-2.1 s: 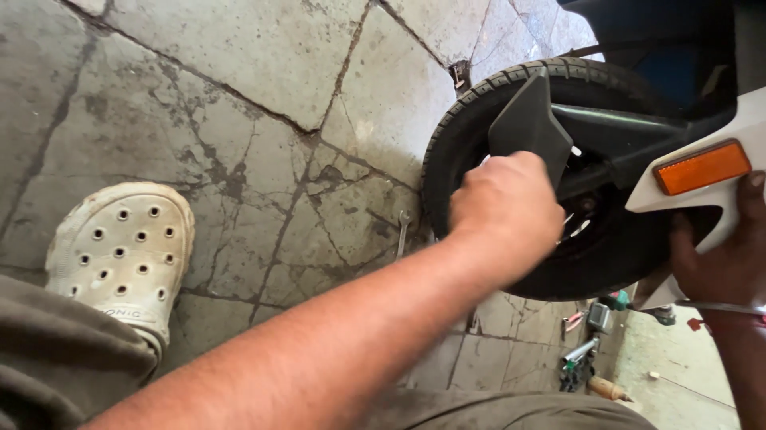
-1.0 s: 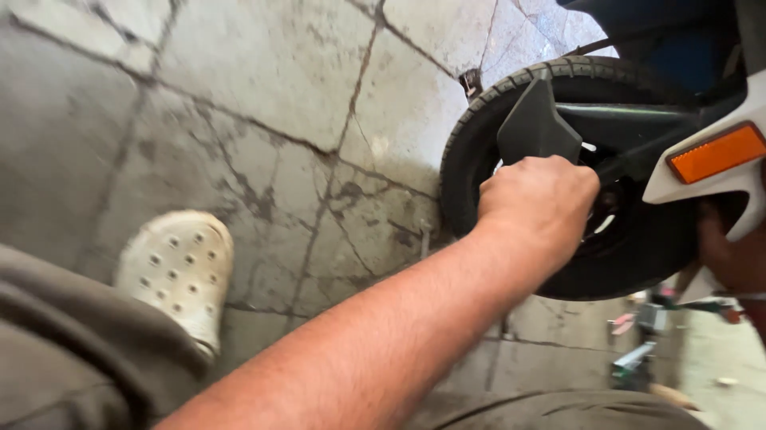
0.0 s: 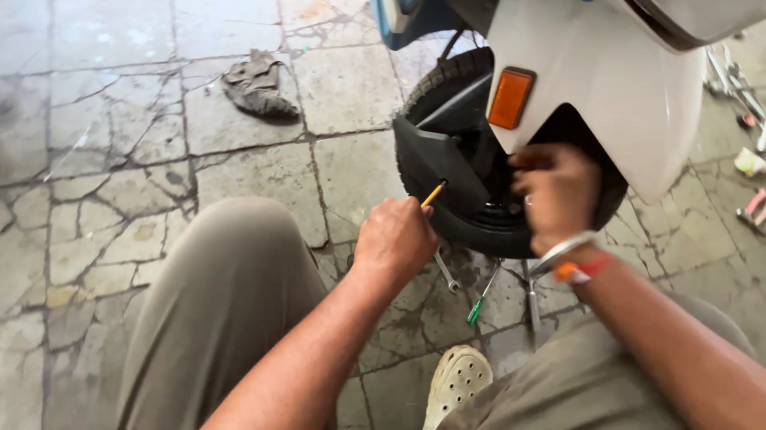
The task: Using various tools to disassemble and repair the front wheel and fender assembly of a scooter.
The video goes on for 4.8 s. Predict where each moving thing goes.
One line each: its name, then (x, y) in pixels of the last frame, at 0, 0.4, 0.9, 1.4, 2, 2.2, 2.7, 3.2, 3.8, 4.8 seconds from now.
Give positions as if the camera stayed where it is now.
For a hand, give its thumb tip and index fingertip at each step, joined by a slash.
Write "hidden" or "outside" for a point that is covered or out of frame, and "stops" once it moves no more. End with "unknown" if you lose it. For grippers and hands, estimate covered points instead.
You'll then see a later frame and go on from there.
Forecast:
yellow-shaft screwdriver with green handle: (429, 201) (407, 179) (417, 192) (426, 187) (424, 162) (424, 164) (421, 173) (421, 167) (422, 169) (416, 166)
left hand: (429, 213)/(414, 227) (416, 203)/(408, 221) (410, 211)/(407, 223) (421, 220)/(408, 217) (422, 200)/(416, 212) (423, 201)/(419, 213) (407, 205)/(414, 222) (414, 206)/(402, 216) (416, 202)/(412, 216) (397, 189)/(406, 208)
right hand: (518, 178)/(520, 158) (454, 136)/(465, 122) (460, 135)/(462, 130) (460, 131)/(466, 135) (450, 117)/(461, 137) (450, 118)/(460, 138) (450, 114)/(466, 135) (446, 128)/(453, 144) (452, 120)/(466, 136) (451, 119)/(468, 135)

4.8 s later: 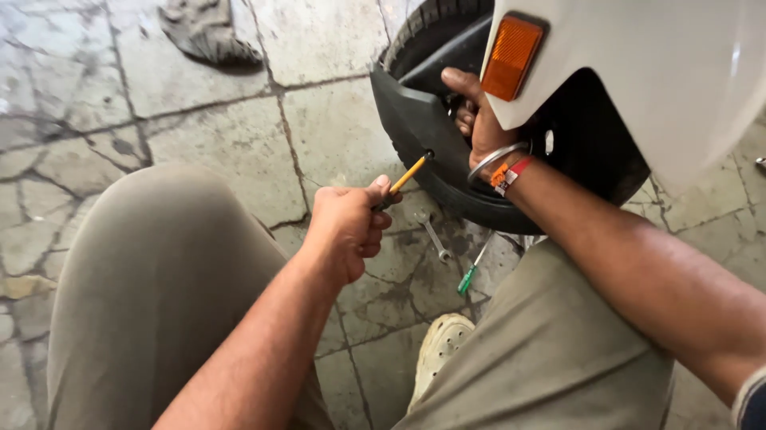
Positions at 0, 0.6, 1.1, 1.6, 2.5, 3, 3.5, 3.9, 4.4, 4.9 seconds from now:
yellow-shaft screwdriver with green handle: (394, 189) (379, 232) (436, 271) stops
black plastic fork cover: (420, 127) (429, 141) (436, 140) (441, 127) (453, 144) (441, 136) (482, 144) (470, 138) (469, 133) (477, 125)
left hand: (385, 178)/(396, 200) (374, 248)/(371, 254) (405, 110)/(370, 124) (417, 62)/(374, 74) (390, 118)/(407, 131) (386, 122)/(413, 142) (497, 181)/(481, 111) (496, 165)/(464, 113) (500, 158)/(459, 108) (505, 148)/(462, 99)
right hand: (451, 77)/(474, 97) (485, 156)/(492, 151) (464, 170)/(490, 170) (467, 171)/(502, 168) (517, 146)/(528, 140) (484, 151)/(502, 137) (514, 130)/(512, 136) (494, 135)/(499, 134) (506, 123)/(508, 134) (756, 155)/(744, 175)

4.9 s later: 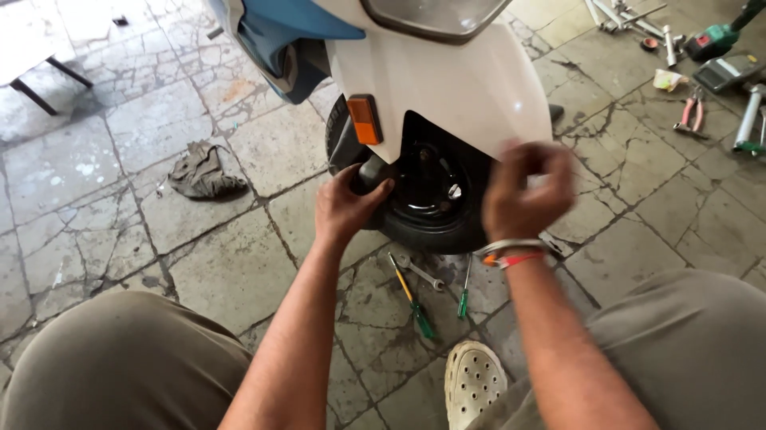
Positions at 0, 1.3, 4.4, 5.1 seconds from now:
black plastic fork cover: (372, 177) (368, 193) hidden hidden
scooter front wheel with white fender: (423, 152) (428, 153) (405, 151) (419, 153)
left hand: (391, 185)/(361, 164) (360, 206)/(338, 173) (429, 94)/(423, 96) (350, 134)/(340, 108)
right hand: (509, 143)/(517, 155) (505, 186)/(506, 171) unknown

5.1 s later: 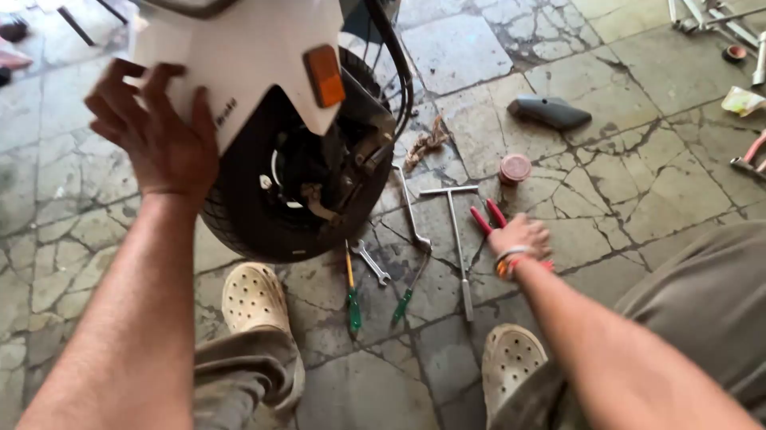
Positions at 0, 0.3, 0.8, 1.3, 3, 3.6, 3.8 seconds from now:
red-handled pliers: (491, 222) (492, 232) (507, 230) (566, 133) (416, 337) (453, 221) (436, 239)
metal T-handle socket wrench: (458, 245) (458, 245) (458, 245) (458, 245) hidden (326, 326) (322, 303)
left hand: (191, 101)/(171, 75) (174, 141)/(146, 102) (287, 270)/(254, 266) (385, 280)/(375, 276) unknown
right hand: (497, 234)/(520, 225) (505, 253)/(532, 244) (503, 250)/(524, 250) (624, 61)/(608, 79) (429, 352)/(425, 335) (447, 222)/(450, 229) (441, 236)/(446, 245)

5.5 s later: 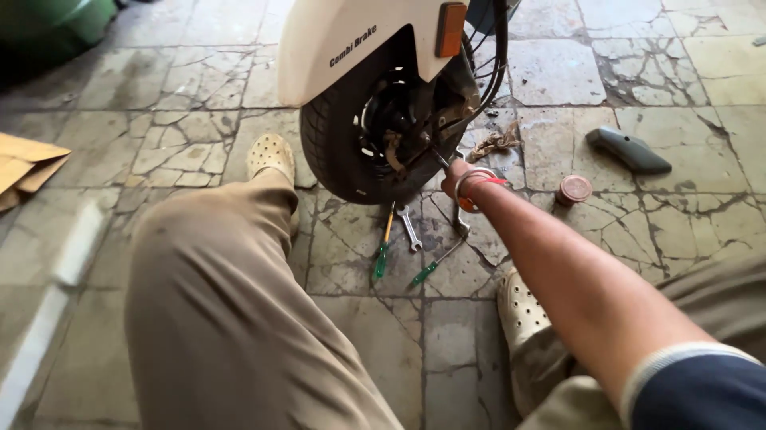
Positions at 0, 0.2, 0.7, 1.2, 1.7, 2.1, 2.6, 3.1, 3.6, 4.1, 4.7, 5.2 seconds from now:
red-handled pliers: (443, 162) (442, 163) (450, 173) (452, 177) (448, 177) stops
metal T-handle socket wrench: hidden hidden (338, 258) (327, 242) (327, 236) (340, 242) stops
right hand: (447, 182)/(451, 180) (445, 185)/(447, 188) (453, 191)/(458, 188) (454, 195)/(460, 194) stops

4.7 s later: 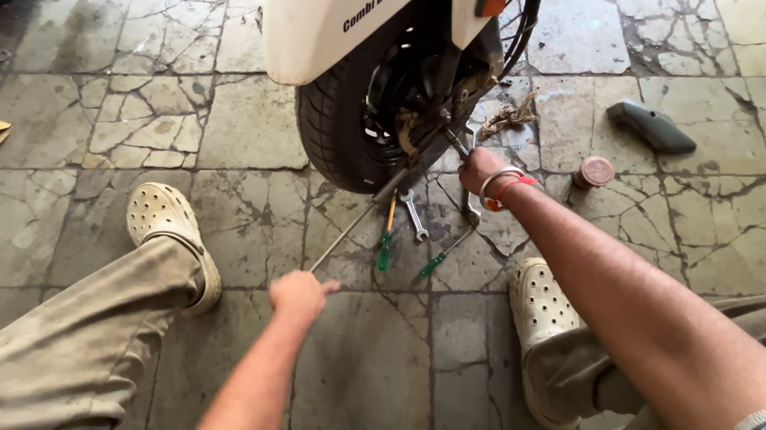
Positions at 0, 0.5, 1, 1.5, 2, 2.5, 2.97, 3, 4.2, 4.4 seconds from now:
left hand: (325, 283)/(298, 290) (306, 274)/(299, 280) (326, 254)/(316, 286) (315, 283)/(304, 290) (319, 250)/(313, 281) (312, 279)/(304, 283) (300, 245)/(310, 269) (294, 248)/(306, 275) (327, 254)/(309, 280) (338, 277)/(304, 292)

